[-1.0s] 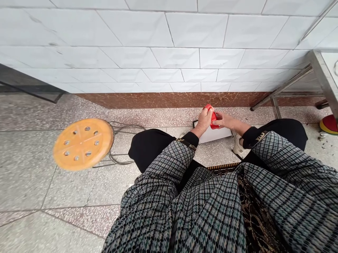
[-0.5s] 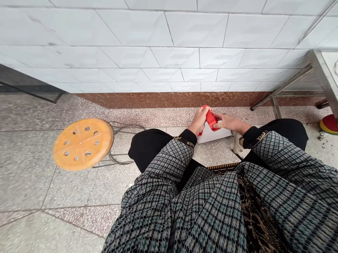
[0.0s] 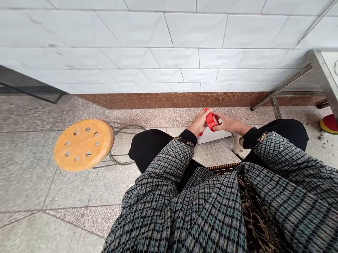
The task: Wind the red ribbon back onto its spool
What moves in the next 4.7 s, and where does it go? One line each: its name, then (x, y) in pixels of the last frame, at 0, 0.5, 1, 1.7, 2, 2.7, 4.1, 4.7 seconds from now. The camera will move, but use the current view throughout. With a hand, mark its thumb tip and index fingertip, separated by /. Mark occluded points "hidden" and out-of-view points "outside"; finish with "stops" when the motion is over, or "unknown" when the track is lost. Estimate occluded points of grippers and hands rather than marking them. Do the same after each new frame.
right hand: (212, 129)/(210, 118) (212, 131)/(210, 119) (210, 120)/(209, 113) (213, 123)/(211, 113) (213, 126)/(208, 119) stops

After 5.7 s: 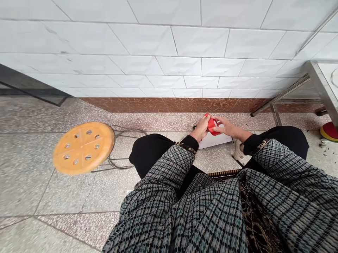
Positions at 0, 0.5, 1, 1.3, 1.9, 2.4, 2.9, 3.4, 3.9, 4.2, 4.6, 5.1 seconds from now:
right hand: (212, 131)/(210, 119) (212, 127)/(213, 125) (214, 129)/(213, 127) (214, 133)/(211, 127) (214, 134)/(210, 120) (214, 133)/(211, 116) (211, 129)/(211, 122) (213, 132)/(211, 126) (214, 132)/(210, 122) (214, 134)/(211, 121) stops

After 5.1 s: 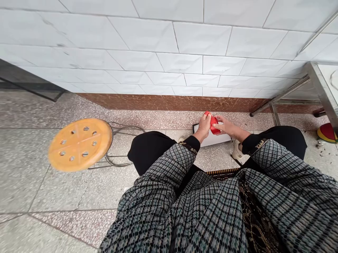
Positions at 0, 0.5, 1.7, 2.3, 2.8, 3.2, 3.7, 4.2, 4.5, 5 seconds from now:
red ribbon spool: (214, 126) (216, 127) (213, 115) (214, 108) (213, 108) (214, 112) stops
left hand: (211, 111)/(212, 116) (214, 114)/(214, 119) (213, 102)/(216, 102) (211, 94)/(214, 95) (210, 94)/(213, 96) (210, 98)/(212, 100) (211, 95)/(211, 101) (210, 96)/(211, 102) (209, 97)/(210, 101) (211, 101)/(209, 101)
right hand: (211, 125)/(211, 118) (213, 129)/(212, 125) (213, 123)/(208, 107) (210, 112)/(211, 98) (209, 112)/(209, 104) (213, 117)/(209, 107) (210, 118)/(210, 104) (208, 112)/(209, 106) (209, 116)/(208, 106) (211, 119)/(208, 103)

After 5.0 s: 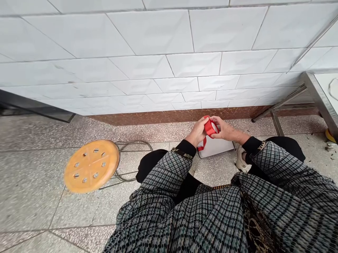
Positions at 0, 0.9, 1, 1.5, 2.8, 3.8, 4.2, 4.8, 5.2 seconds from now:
right hand: (211, 136)/(208, 119) (209, 135)/(207, 115) (209, 135)/(207, 115) (210, 132)/(209, 127) (209, 136)/(209, 121) (211, 138)/(207, 127) (211, 138)/(209, 126) (209, 137)/(209, 122) (210, 131)/(211, 125)

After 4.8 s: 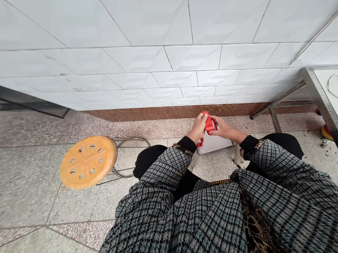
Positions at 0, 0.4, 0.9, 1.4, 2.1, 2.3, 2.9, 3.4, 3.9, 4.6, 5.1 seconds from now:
right hand: (208, 133)/(207, 118) (208, 127)/(209, 121) (209, 131)/(209, 121) (210, 134)/(208, 119) (209, 126)/(209, 123) (210, 127)/(210, 124) (210, 131)/(209, 125) (212, 136)/(206, 120) (209, 125)/(210, 120) (209, 129)/(207, 123) (211, 134)/(209, 121)

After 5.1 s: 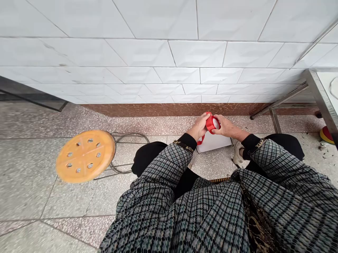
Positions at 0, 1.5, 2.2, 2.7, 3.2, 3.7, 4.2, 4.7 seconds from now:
right hand: (211, 132)/(210, 119) (212, 132)/(210, 118) (211, 122)/(209, 118) (211, 127)/(210, 121) (213, 131)/(210, 118) (211, 124)/(210, 115) (211, 129)/(209, 122) (211, 132)/(210, 114)

